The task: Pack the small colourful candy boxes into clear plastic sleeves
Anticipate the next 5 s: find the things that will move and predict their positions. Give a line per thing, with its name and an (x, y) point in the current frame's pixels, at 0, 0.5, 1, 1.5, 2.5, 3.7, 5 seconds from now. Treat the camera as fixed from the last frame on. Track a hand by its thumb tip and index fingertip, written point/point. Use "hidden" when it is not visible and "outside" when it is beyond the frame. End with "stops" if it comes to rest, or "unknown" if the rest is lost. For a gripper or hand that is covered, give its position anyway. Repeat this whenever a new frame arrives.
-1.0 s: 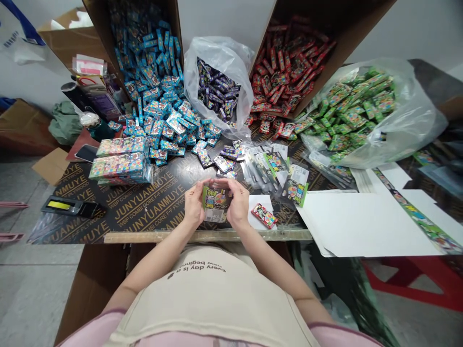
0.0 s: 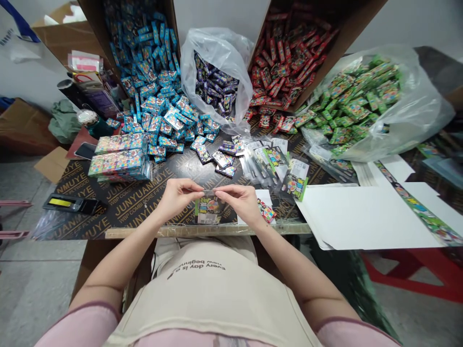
clear plastic sleeve with printed card: (208, 206) (210, 206) (193, 186) (183, 195) (179, 198) (182, 202) (188, 200)
blue candy box: hidden hidden hidden (196, 143) (217, 182) hidden hidden
purple candy box: (203, 154) (203, 154) (203, 154) (203, 154) (203, 154) (197, 165) (211, 195)
left hand: (205, 193)/(204, 193) (201, 202)/(206, 199) (166, 175)/(165, 173) (166, 189)/(164, 186) (199, 202)/(196, 178) (198, 212)/(197, 182) (194, 210)/(192, 179)
right hand: (216, 193)/(214, 191) (221, 201)/(217, 197) (199, 156)/(201, 145) (191, 151)/(194, 134) (216, 195)/(215, 173) (194, 174)/(199, 158) (210, 209)/(207, 182)

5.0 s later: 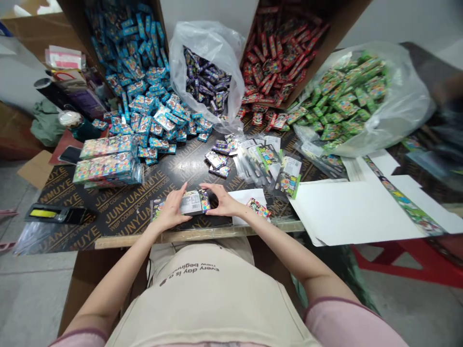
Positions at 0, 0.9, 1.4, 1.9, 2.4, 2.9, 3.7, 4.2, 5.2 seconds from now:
clear plastic sleeve with printed card: (181, 204) (182, 206) (180, 205) (180, 205) (183, 204) (190, 201) (189, 204) (190, 203) (186, 205)
red candy box: hidden (266, 117) (224, 177) (215, 189) (213, 200) hidden hidden hidden hidden
green candy box: hidden hidden hidden hidden hidden hidden (296, 115) (241, 170) (214, 203)
left hand: (188, 214)/(185, 182) (192, 211)/(195, 189) (215, 179)/(213, 178) (211, 189)/(209, 190) (195, 215)/(193, 183) (198, 209)/(193, 180) (195, 210)/(197, 191) (226, 177)/(224, 174) (196, 216)/(196, 184)
right hand: (204, 212)/(200, 185) (254, 117)/(262, 112) (220, 159)/(221, 171) (216, 201)/(216, 176) (215, 212)/(213, 187) (218, 202)/(216, 181) (286, 128)/(291, 123) (252, 173)/(243, 177) (212, 215)/(210, 190)

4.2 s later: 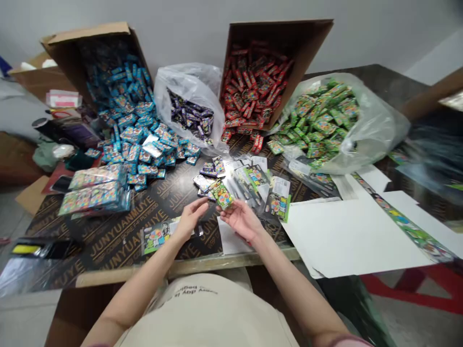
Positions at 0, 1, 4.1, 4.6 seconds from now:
clear plastic sleeve with printed card: (170, 234) (169, 235) (185, 213) (185, 213)
green candy box: (222, 196) (198, 231) hidden hidden
cardboard carton of red candy boxes: (264, 75) (264, 75) hidden (257, 89)
left hand: (206, 205)/(207, 200) (182, 246)/(180, 211) unknown
right hand: (233, 199)/(225, 204) (196, 246)/(193, 217) unknown

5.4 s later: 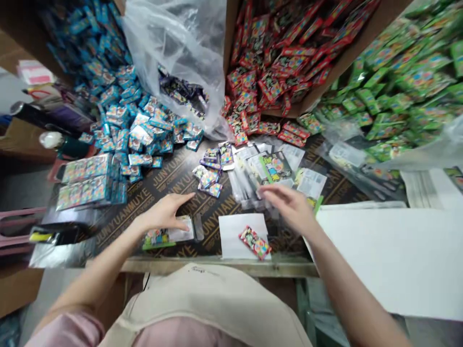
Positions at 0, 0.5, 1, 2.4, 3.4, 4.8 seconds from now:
clear plastic sleeve with printed card: (171, 231) (173, 249) (159, 276) (140, 323) (173, 249) outside
white label sheet: (244, 236) (244, 236) (244, 236) (244, 236) (234, 240) (216, 241)
left hand: (189, 228)/(197, 195) (174, 230)/(176, 221) (153, 240)/(169, 229) (158, 263)/(162, 256) (182, 212)/(184, 203) (195, 250)/(198, 230)
right hand: (264, 192)/(259, 189) (204, 233)/(200, 214) (177, 228)/(174, 218) (168, 258)/(173, 252) (241, 229)/(243, 234) (224, 263)/(225, 235)

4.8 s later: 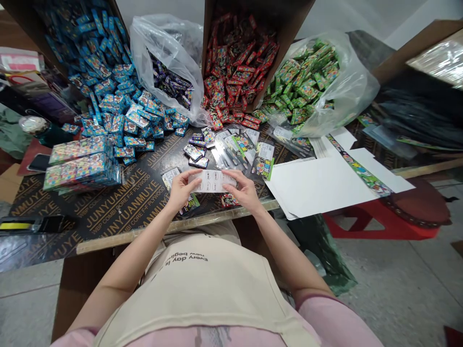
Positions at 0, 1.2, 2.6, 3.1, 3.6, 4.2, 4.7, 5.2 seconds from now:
clear plastic sleeve with printed card: (181, 190) (181, 190) (181, 190) (181, 190) (181, 190) (168, 195) (135, 204) (123, 202)
white label sheet: (215, 181) (206, 182) (209, 199) (208, 172) (227, 197) (219, 198) stops
red candy box: (230, 200) (230, 200) hidden (231, 198) (229, 194) (226, 187) (219, 188) (219, 188)
left hand: (203, 179)/(202, 172) (197, 177)/(194, 179) (205, 189)/(199, 188) (189, 171)/(184, 173) (216, 183)/(215, 182) (172, 175)/(169, 170) (177, 167)/(174, 166) (180, 170)/(176, 171)
right hand: (224, 185)/(222, 169) (222, 177)/(225, 182) (222, 183)/(221, 162) (233, 203)/(227, 179) unknown

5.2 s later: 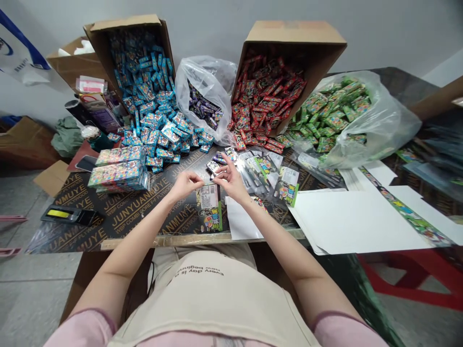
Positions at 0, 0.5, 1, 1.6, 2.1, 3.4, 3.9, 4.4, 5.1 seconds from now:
clear plastic sleeve with printed card: (210, 207) (211, 207) (207, 207) (205, 210) (203, 207) (200, 210) (201, 211) (204, 214) (194, 212)
left hand: (206, 184)/(202, 185) (206, 187)/(208, 191) (206, 189)/(211, 189) (206, 191)/(206, 190) (202, 190)/(202, 188) (200, 195)/(197, 193) (200, 200)/(200, 201) (200, 202)/(203, 206) (198, 198)/(200, 199)
right hand: (214, 178)/(222, 153) (227, 174)/(242, 150) (212, 177)/(222, 144) (203, 187)/(203, 157) (213, 177)/(221, 155) (211, 189)/(214, 173) (212, 194)/(213, 176) (217, 205)/(211, 202) (201, 190)/(202, 194)

